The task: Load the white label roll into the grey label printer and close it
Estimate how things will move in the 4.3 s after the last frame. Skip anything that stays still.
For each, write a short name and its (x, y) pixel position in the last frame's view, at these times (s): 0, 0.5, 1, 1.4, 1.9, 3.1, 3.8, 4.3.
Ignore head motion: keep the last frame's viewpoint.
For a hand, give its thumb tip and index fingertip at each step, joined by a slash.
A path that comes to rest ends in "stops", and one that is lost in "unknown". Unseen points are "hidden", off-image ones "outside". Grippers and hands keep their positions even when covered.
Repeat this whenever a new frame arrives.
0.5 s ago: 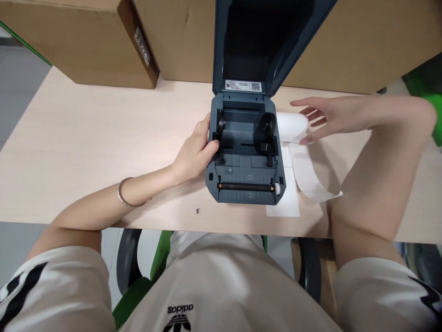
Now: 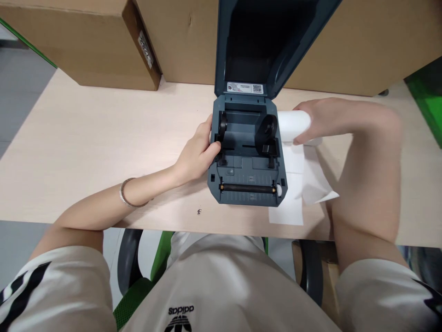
large white label roll: (294, 125) (323, 132) (257, 125) (245, 130) stops
grey label printer lid: (264, 44) (264, 44) (264, 44) (264, 44) (264, 44) (264, 44) (268, 105) (270, 131)
left hand: (221, 145)/(221, 112) (222, 145)/(221, 112) (221, 144)/(224, 114) (220, 143)/(221, 113) (220, 143)/(221, 114) (222, 144)/(221, 114) (211, 114)/(239, 115) (209, 110)/(233, 116)
right hand: (291, 140)/(291, 126) (300, 169)/(273, 120) (257, 146)/(244, 115) (246, 143)/(240, 118) (215, 180)/(227, 152) (253, 195)/(260, 182) unknown

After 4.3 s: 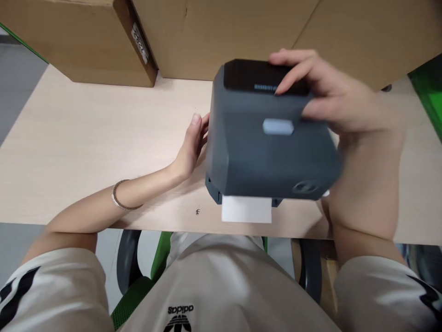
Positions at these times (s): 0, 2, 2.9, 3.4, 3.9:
large white label roll: (245, 130) (245, 130) (242, 129) (252, 118) hidden
grey label printer lid: (269, 129) (314, 80) (262, 43) stops
left hand: (207, 108)/(232, 113) (223, 134)/(218, 113) (214, 140)/(212, 103) (214, 142)/(213, 104) (215, 144)/(215, 104)
right hand: (298, 115)/(262, 91) (302, 114)/(290, 58) (232, 144)/(231, 117) (248, 142)/(241, 103) unknown

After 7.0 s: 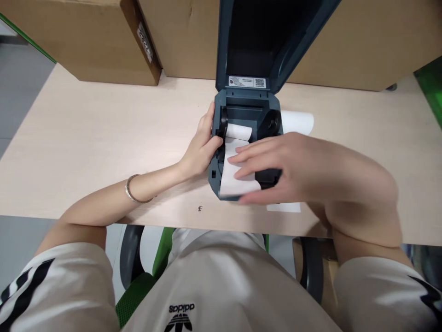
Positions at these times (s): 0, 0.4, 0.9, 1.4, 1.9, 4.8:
grey label printer lid: (266, 41) (266, 41) (266, 41) (266, 41) (266, 41) (268, 131)
right hand: (235, 185)/(244, 178) (243, 195)/(241, 200) (219, 203)/(222, 163) (230, 205)/(225, 167) (229, 215)/(230, 174) (311, 167)/(259, 95)

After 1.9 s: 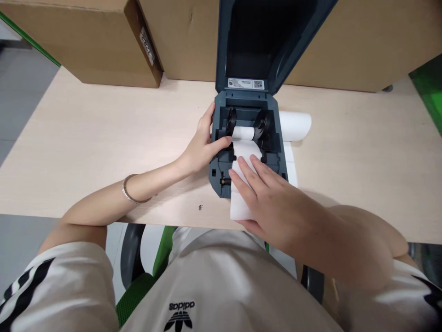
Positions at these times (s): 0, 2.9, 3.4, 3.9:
grey label printer lid: (264, 41) (266, 131) (265, 85) (265, 40)
right hand: (229, 214)/(230, 173) (307, 164)/(257, 96) unknown

